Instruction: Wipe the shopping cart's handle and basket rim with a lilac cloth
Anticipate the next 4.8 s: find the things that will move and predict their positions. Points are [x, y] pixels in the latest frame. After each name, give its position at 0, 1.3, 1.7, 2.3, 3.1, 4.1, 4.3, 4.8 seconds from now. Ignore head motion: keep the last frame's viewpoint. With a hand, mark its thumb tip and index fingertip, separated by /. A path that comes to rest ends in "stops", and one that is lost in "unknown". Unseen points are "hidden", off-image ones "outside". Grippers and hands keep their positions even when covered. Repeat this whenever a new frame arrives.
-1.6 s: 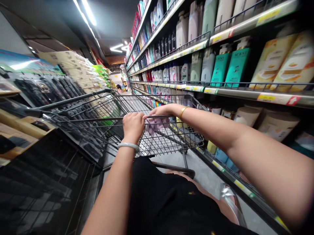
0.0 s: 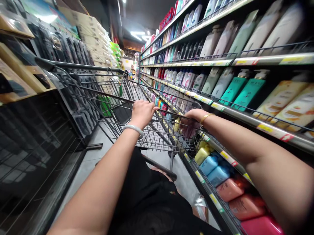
lilac cloth: [188, 126] [164, 120] [163, 118] [159, 100] [125, 111] [122, 105] [127, 107] [134, 110]
dark wire shopping cart: [145, 117] [142, 118] [141, 119] [146, 119] [156, 120] [150, 118] stops
left hand: [160, 108]/[153, 111] [158, 109]/[153, 112] [158, 109]/[153, 111] [164, 107]/[154, 87] [126, 111]/[122, 102] [126, 103]/[121, 97] [132, 105]/[126, 99] [135, 109]/[134, 102]
right hand: [181, 131]/[181, 129] [156, 114]/[156, 117] [154, 112]/[154, 113] [157, 91]/[157, 94] [158, 112]/[163, 114] [160, 108]/[165, 112] [165, 108]/[169, 112] [154, 108]/[158, 106]

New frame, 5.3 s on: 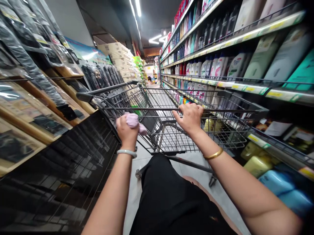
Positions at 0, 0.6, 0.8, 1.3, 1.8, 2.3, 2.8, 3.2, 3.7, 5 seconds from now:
lilac cloth: [134, 123] [166, 134] [153, 134] [161, 139] [162, 143] [172, 144] [178, 145] [182, 156] [186, 155] [182, 143]
left hand: [138, 123]/[131, 116] [163, 134]/[160, 127] [154, 135]/[149, 129] [162, 140]/[158, 133] [163, 143]/[160, 137] [169, 144]/[168, 138] [174, 147]/[175, 139] [178, 154]/[180, 147] [182, 155]/[184, 147] [186, 142]/[184, 137]
right hand: [173, 111]/[179, 112] [174, 112]/[178, 112] [175, 112]/[179, 112] [175, 112]/[179, 112] [176, 112]/[179, 112] [177, 113]/[180, 112] [177, 113]/[180, 113] [176, 113]/[180, 113] [176, 113]/[180, 113] [179, 143]/[178, 129]

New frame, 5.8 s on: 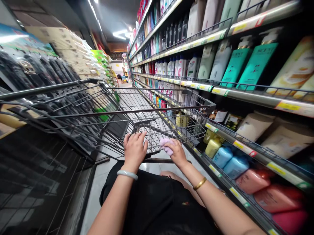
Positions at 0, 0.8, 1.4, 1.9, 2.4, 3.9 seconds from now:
lilac cloth: [167, 145] [177, 136] [176, 135] [180, 115] [162, 111] [124, 112]
dark wire shopping cart: [132, 122] [132, 122] [140, 124] [134, 124] hidden [121, 103]
left hand: [146, 139]/[146, 132] [146, 143]/[147, 134] [72, 115]/[72, 112] [76, 119]/[66, 128] unknown
right hand: [167, 146]/[163, 143] [178, 142]/[176, 137] [177, 137]/[176, 132] [177, 118]/[179, 114] [160, 116]/[159, 113] [124, 117]/[123, 113]

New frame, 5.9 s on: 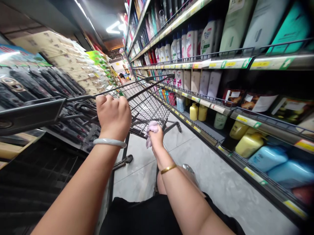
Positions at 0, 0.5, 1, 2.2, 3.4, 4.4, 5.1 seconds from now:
lilac cloth: hidden [152, 129] [155, 127] [128, 124] [157, 123] [157, 122] [143, 123]
dark wire shopping cart: [132, 108] [135, 108] [132, 112] [113, 122] [120, 128] stops
left hand: [120, 108]/[127, 111] [121, 109]/[124, 113] [117, 117]/[109, 126] [104, 122]/[102, 129] [118, 117]/[109, 130] stops

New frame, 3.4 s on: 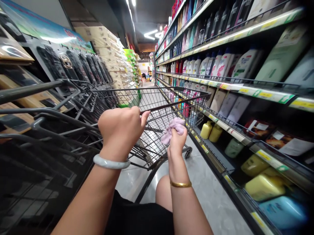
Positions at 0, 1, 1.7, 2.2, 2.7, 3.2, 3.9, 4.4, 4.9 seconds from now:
lilac cloth: [174, 129] [175, 129] [165, 126] [159, 125] [163, 126] [166, 126] [174, 127] [165, 124] [153, 126]
dark wire shopping cart: [145, 123] [146, 123] [145, 122] [144, 121] [147, 120] [150, 116] [159, 113] [151, 115] [144, 112]
left hand: [149, 113]/[134, 122] [148, 114]/[134, 122] [148, 114]/[133, 122] [147, 113]/[134, 123] [144, 111]/[133, 122] [145, 105]/[134, 118] [156, 100]/[144, 111] [144, 101]/[135, 111] [142, 104]/[137, 110]
right hand: [172, 127]/[178, 125] [172, 127]/[178, 125] [162, 126]/[168, 121] [155, 126]/[160, 122] unknown

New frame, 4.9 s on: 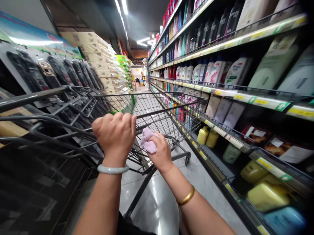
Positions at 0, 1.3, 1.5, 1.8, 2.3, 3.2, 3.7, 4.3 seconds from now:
lilac cloth: [148, 141] [137, 157] [136, 159] [156, 158] [164, 155] [167, 134] [165, 133] [162, 131]
dark wire shopping cart: [137, 127] [141, 127] [141, 128] [145, 130] [150, 129] [146, 128] stops
left hand: [135, 118]/[129, 125] [134, 130]/[134, 114] [134, 133]/[133, 115] [137, 131]/[135, 115] [148, 136]/[155, 127] [156, 138]/[158, 128] [157, 135]/[156, 121] [157, 133]/[156, 120]
right hand: [149, 147]/[147, 143] [135, 160]/[133, 154] [131, 163]/[131, 159] [154, 159]/[153, 158] [162, 151]/[164, 154] [166, 137]/[167, 132] stops

